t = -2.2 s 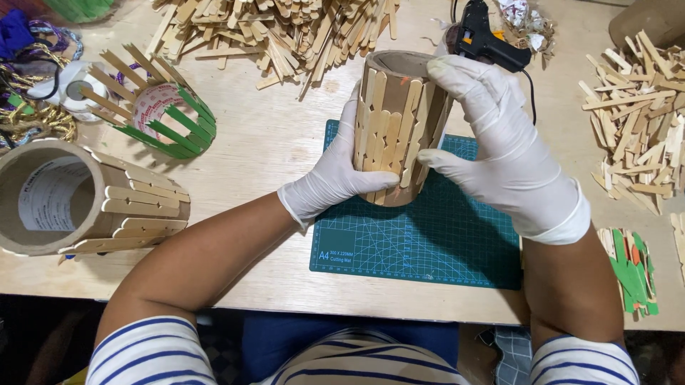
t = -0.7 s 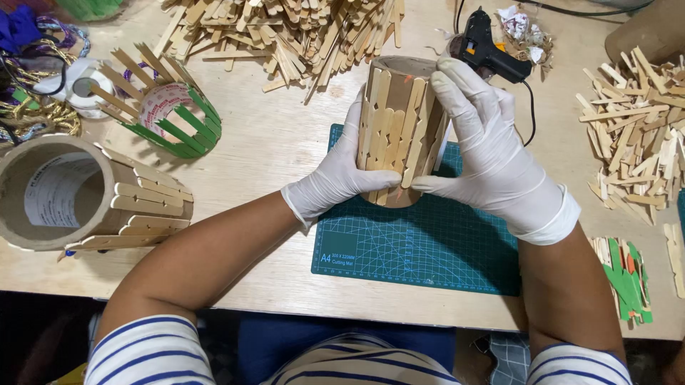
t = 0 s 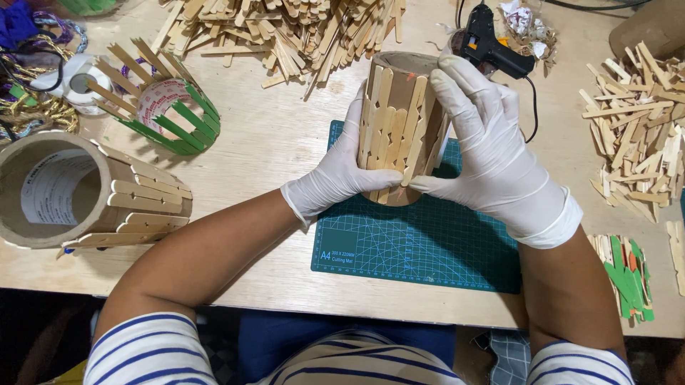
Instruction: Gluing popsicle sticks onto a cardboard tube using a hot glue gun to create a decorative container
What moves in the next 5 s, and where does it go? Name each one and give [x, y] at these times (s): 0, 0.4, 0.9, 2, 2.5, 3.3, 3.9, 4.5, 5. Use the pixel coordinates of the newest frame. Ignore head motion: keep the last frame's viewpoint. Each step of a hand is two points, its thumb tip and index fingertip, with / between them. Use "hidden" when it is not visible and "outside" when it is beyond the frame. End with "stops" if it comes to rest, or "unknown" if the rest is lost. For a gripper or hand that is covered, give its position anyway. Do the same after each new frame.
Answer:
cardboard tube partly covered with popsicle sticks: [401, 128] [405, 128] [415, 132] [409, 131] [412, 132] [412, 131] stops
notched popsicle stick: [420, 133] [422, 133] [431, 143] [424, 145] [427, 146] [427, 143] [421, 143] stops
left hand: [404, 176]/[378, 87] [404, 176]/[370, 80] [414, 197]/[373, 79] [412, 197]/[365, 83] [413, 199]/[370, 82] [413, 188]/[370, 85] [411, 188]/[363, 85] [411, 187]/[370, 84] [410, 180]/[366, 84]
right hand: [405, 178]/[437, 79] [424, 183]/[444, 82] [450, 121]/[450, 82] [435, 112]/[426, 108] [426, 114]/[466, 133] [426, 112]/[434, 85] [415, 135]/[425, 86] [422, 143]/[427, 93] [421, 138]/[426, 89]

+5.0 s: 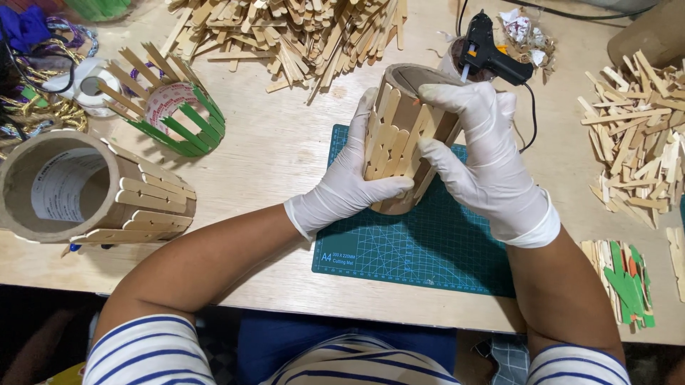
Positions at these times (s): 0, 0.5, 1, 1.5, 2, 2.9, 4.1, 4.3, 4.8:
cardboard tube partly covered with popsicle sticks: [409, 137] [405, 135] [406, 134] [409, 137] [396, 130] [396, 128] [401, 126] stops
black hot glue gun with long glue stick: [488, 51] [488, 51] [488, 51] [489, 49] [482, 45] [507, 166] [458, 189] [462, 192] [470, 193]
notched popsicle stick: [422, 148] [415, 142] [413, 135] [402, 138] [390, 124] [392, 123] [400, 124] [403, 128] [403, 130]
left hand: [412, 183]/[369, 89] [406, 179]/[368, 86] [404, 175]/[365, 84] [394, 175]/[371, 83] [384, 158]/[359, 83] [387, 158]/[355, 77] [398, 177]/[359, 81] stops
right hand: [423, 141]/[428, 94] [415, 181]/[436, 86] [420, 171]/[439, 85] [502, 86]/[500, 28] [500, 86]/[500, 31] [516, 197]/[483, 142] [428, 216]/[425, 176] [437, 221]/[424, 179] [459, 217]/[441, 190]

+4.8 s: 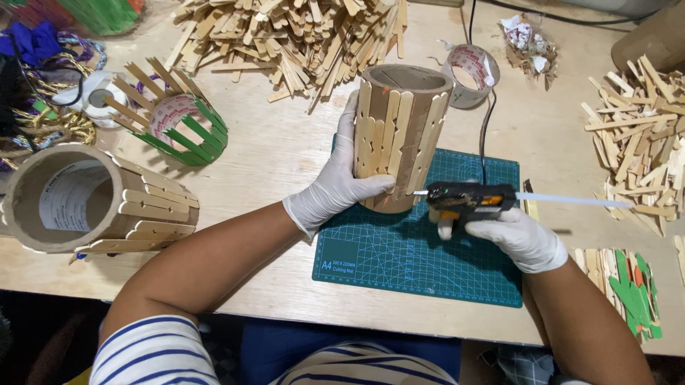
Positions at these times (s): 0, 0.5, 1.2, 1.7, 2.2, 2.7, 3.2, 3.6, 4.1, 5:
black hot glue gun with long glue stick: [469, 200] [465, 198] [469, 198] [478, 193] [482, 191] [471, 202] [482, 208] [496, 192] [465, 203] [465, 201]
notched popsicle stick: [400, 138] [403, 136] [403, 136] [403, 138] [401, 140] [403, 142] [394, 125] [401, 130] [405, 134] [408, 137]
left hand: [395, 185]/[358, 90] [399, 189]/[360, 90] [398, 188]/[360, 91] [397, 187]/[360, 90] [396, 189]/[360, 91] [398, 194]/[362, 91] [393, 170]/[359, 91] [395, 179]/[355, 90] stops
right hand: [458, 224]/[440, 196] [448, 217]/[440, 193] [453, 222]/[441, 184] [460, 220]/[442, 183] [471, 218]/[459, 197] [458, 221]/[442, 189] [461, 230]/[434, 191] [480, 216]/[489, 190] [442, 216]/[456, 204] [449, 222]/[457, 201]

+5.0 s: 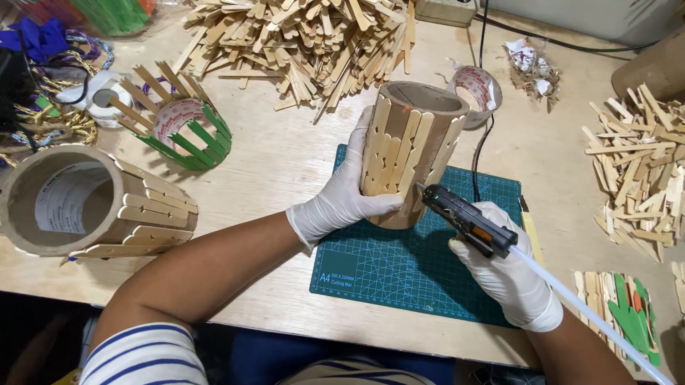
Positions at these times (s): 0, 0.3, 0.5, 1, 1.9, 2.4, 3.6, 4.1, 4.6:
cardboard tube partly covered with popsicle sticks: [411, 154] [411, 153] [411, 154] [412, 152] [411, 153] [410, 151] [411, 151] [415, 177] [418, 197]
black hot glue gun with long glue stick: [469, 220] [470, 220] [470, 220] [470, 219] [469, 223] [470, 222] [476, 218] [552, 178] [571, 211]
left hand: [404, 200]/[371, 107] [404, 199]/[371, 106] [404, 200]/[370, 107] [403, 199]/[370, 108] [403, 199]/[371, 108] [404, 205]/[376, 110] [405, 200]/[375, 106] [411, 238]/[379, 123] [465, 353]/[491, 296]
right hand: [452, 241]/[460, 220] [451, 240]/[461, 222] [451, 240]/[462, 221] [451, 240]/[459, 222] [450, 242]/[461, 230] [449, 232]/[461, 229] [456, 230]/[461, 221] [521, 196]/[519, 172] [565, 231]/[545, 173]

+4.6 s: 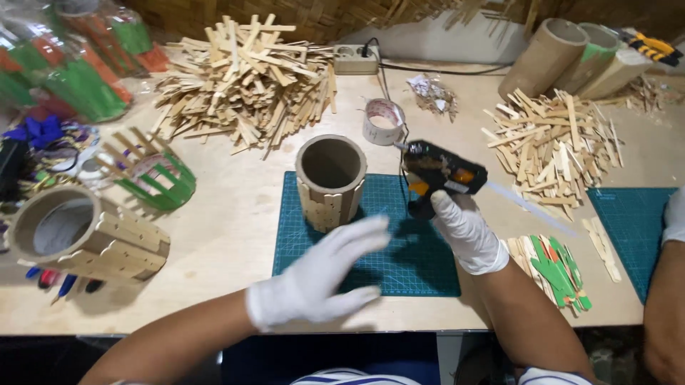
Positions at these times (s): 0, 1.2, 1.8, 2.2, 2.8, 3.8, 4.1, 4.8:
cardboard tube partly covered with popsicle sticks: [330, 184] [330, 184] [330, 184] [330, 184] [332, 182] [336, 198] stops
black hot glue gun with long glue stick: [441, 174] [390, 168] [397, 172] [430, 175] [431, 195] [402, 210] stops
left hand: [374, 289]/[383, 239] [398, 208]/[398, 200] [411, 211]/[412, 199] [417, 248]/[414, 210] [333, 233]/[312, 145] [330, 214]/[318, 163] [328, 210]/[320, 165] [322, 207]/[324, 171]
right hand: [434, 186]/[423, 154] [479, 172]/[473, 171] [480, 181]/[479, 177] [434, 194]/[417, 161] [415, 210]/[417, 185] [400, 225]/[398, 216] [400, 227]/[399, 210] [401, 223]/[400, 203]

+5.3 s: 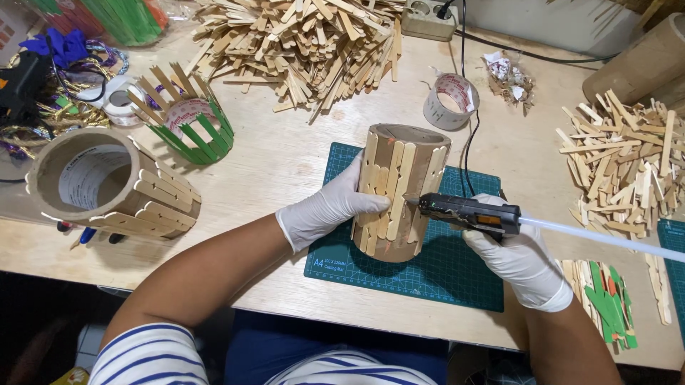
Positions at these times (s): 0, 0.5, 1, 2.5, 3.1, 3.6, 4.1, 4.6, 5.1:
cardboard tube partly covered with popsicle sticks: [398, 192] [398, 186] [379, 168] [382, 156] [390, 154] [375, 157] [381, 166] [380, 162] [385, 168]
black hot glue gun with long glue stick: [469, 215] [472, 219] [528, 153] [475, 88] stops
notched popsicle stick: [400, 191] [405, 190] [383, 162] [364, 147] [368, 147] [372, 152] [375, 157] [373, 157] [379, 166]
notched popsicle stick: hidden hidden hidden [669, 281] [669, 281] [661, 274] [587, 253] [495, 227] [444, 171]
notched popsicle stick: hidden hidden hidden [658, 278] [658, 278] [654, 274] [570, 266] [465, 256] [465, 256]
left hand: [387, 203]/[385, 152] [394, 211]/[375, 135] [384, 167]/[374, 124] [364, 159]/[378, 128] [372, 158]/[380, 137] [349, 156]/[361, 141] [372, 157]/[362, 121] [365, 165]/[373, 132] [370, 172]/[372, 132]
right hand: [466, 230]/[470, 204] [459, 229]/[464, 210] [510, 159]/[502, 163] [664, 326]/[663, 314] [678, 316]/outside [659, 309]/[662, 295] unknown

